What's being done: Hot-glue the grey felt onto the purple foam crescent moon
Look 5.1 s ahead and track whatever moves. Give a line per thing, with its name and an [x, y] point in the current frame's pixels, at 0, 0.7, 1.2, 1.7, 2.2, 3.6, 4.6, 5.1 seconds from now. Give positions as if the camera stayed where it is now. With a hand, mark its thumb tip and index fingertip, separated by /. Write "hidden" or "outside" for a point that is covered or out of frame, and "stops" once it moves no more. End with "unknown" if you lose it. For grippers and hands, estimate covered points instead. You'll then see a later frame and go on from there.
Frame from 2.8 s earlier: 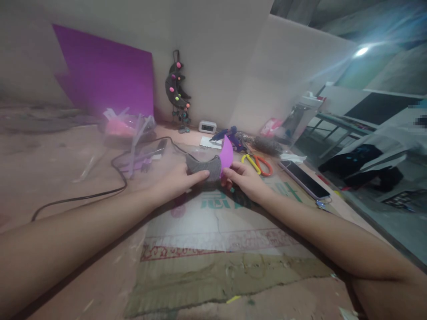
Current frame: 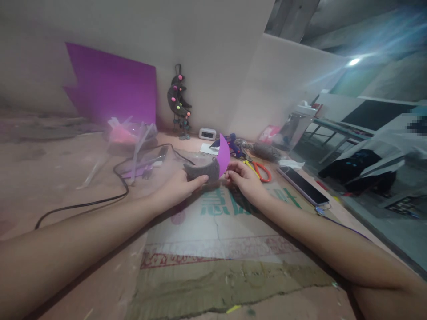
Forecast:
left hand: [209, 178]/[199, 191] [209, 179]/[198, 191] [209, 180]/[199, 192] [209, 181]/[200, 191] [208, 178]/[197, 191] [208, 178]/[198, 191] [204, 172]/[204, 167] [206, 175]/[204, 170]
right hand: [227, 173]/[226, 168] [226, 177]/[225, 172] [230, 180]/[229, 175] [233, 178]/[231, 175] [225, 176]/[227, 169] [226, 179]/[226, 171] [223, 178]/[226, 173] [224, 177]/[223, 173]

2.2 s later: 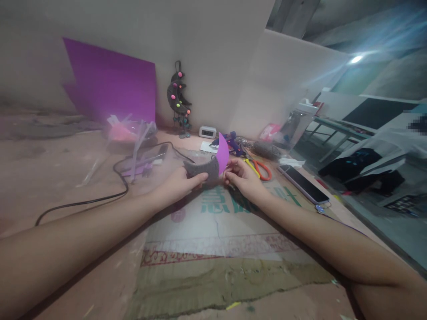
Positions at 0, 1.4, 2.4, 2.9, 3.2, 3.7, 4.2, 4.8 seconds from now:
left hand: [208, 176]/[197, 189] [208, 176]/[198, 189] [204, 170]/[204, 165] [206, 173]/[204, 168] [205, 172]/[205, 172] [205, 172]/[206, 170] [205, 171]/[206, 172] [205, 171]/[205, 173]
right hand: [225, 174]/[227, 167] [226, 177]/[227, 169] [223, 176]/[226, 171] [225, 175]/[223, 171] stops

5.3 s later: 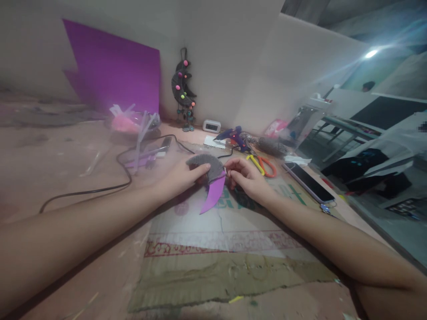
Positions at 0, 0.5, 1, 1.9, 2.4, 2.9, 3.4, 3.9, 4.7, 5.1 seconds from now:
purple foam crescent partly wrapped in grey: [216, 170] [216, 171] [215, 167] [211, 163] [212, 166] [211, 165] [212, 164] [209, 159] stops
blue hot glue gun: [232, 133] [232, 133] [232, 133] [232, 133] [233, 133] [235, 133] [249, 122] [244, 175] [239, 182] [239, 182]
left hand: [211, 166]/[209, 169] [211, 164]/[206, 175] [211, 165]/[206, 179] [208, 163]/[200, 176] [206, 160]/[203, 171] [206, 160]/[200, 174] [208, 160]/[202, 174] [203, 155]/[200, 168] [203, 157]/[204, 162] [203, 157]/[205, 161]
right hand: [228, 173]/[226, 168] [224, 172]/[224, 180] [226, 176]/[227, 181] [255, 149]/[253, 144] [244, 145]/[244, 135] [234, 144]/[236, 140] [243, 137]/[241, 133] [238, 184]/[239, 180] [233, 191]/[240, 184] [233, 191]/[239, 182]

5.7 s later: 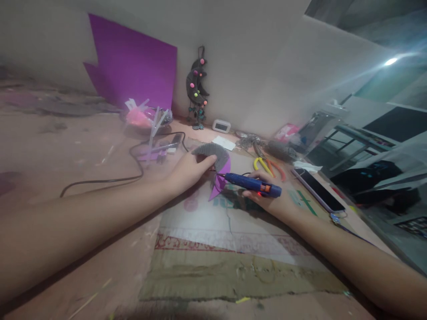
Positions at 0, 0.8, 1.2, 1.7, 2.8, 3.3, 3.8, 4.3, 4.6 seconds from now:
blue hot glue gun: [251, 184] [253, 182] [255, 177] [256, 176] [255, 179] [255, 179] [255, 178] stops
left hand: [216, 157]/[216, 160] [216, 157]/[215, 162] [216, 156]/[215, 161] [214, 154]/[209, 168] stops
right hand: [241, 194]/[247, 184] [243, 189]/[250, 185] [245, 183]/[253, 179] [246, 184]/[253, 186] [246, 185]/[252, 176] [246, 185]/[251, 176] [246, 184]/[250, 177] [247, 181]/[251, 175] [248, 180]/[253, 174]

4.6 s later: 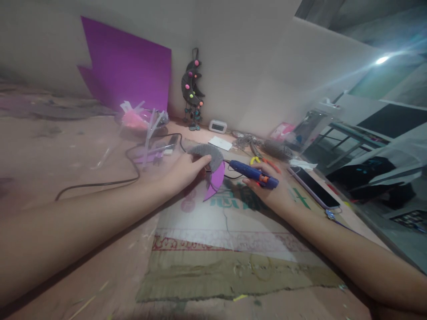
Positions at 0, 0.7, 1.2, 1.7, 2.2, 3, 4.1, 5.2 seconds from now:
blue hot glue gun: [251, 173] [255, 169] [250, 177] [248, 183] [246, 184] [247, 182] [261, 160] [239, 138]
right hand: [244, 179]/[249, 173] [247, 176]/[249, 178] [242, 184]/[248, 178] [240, 192]/[245, 182] [239, 193]/[243, 182] [241, 189]/[244, 182] [256, 165]/[257, 166] [238, 144]/[242, 145]

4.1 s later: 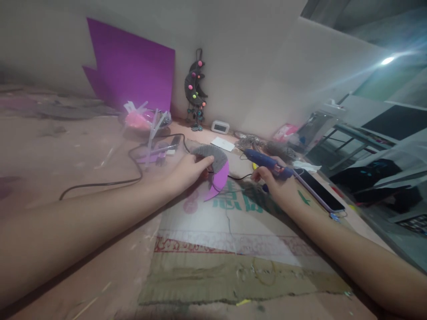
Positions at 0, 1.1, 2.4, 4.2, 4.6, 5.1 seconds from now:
purple foam crescent partly wrapped in grey: [220, 161] [222, 165] [220, 163] [226, 171] stops
blue hot glue gun: [266, 162] [242, 139] stops
right hand: [260, 167]/[261, 168] [241, 145]/[245, 146] [238, 174]/[234, 177] [232, 179]/[235, 190] [232, 180]/[234, 189] [240, 171]/[246, 170]

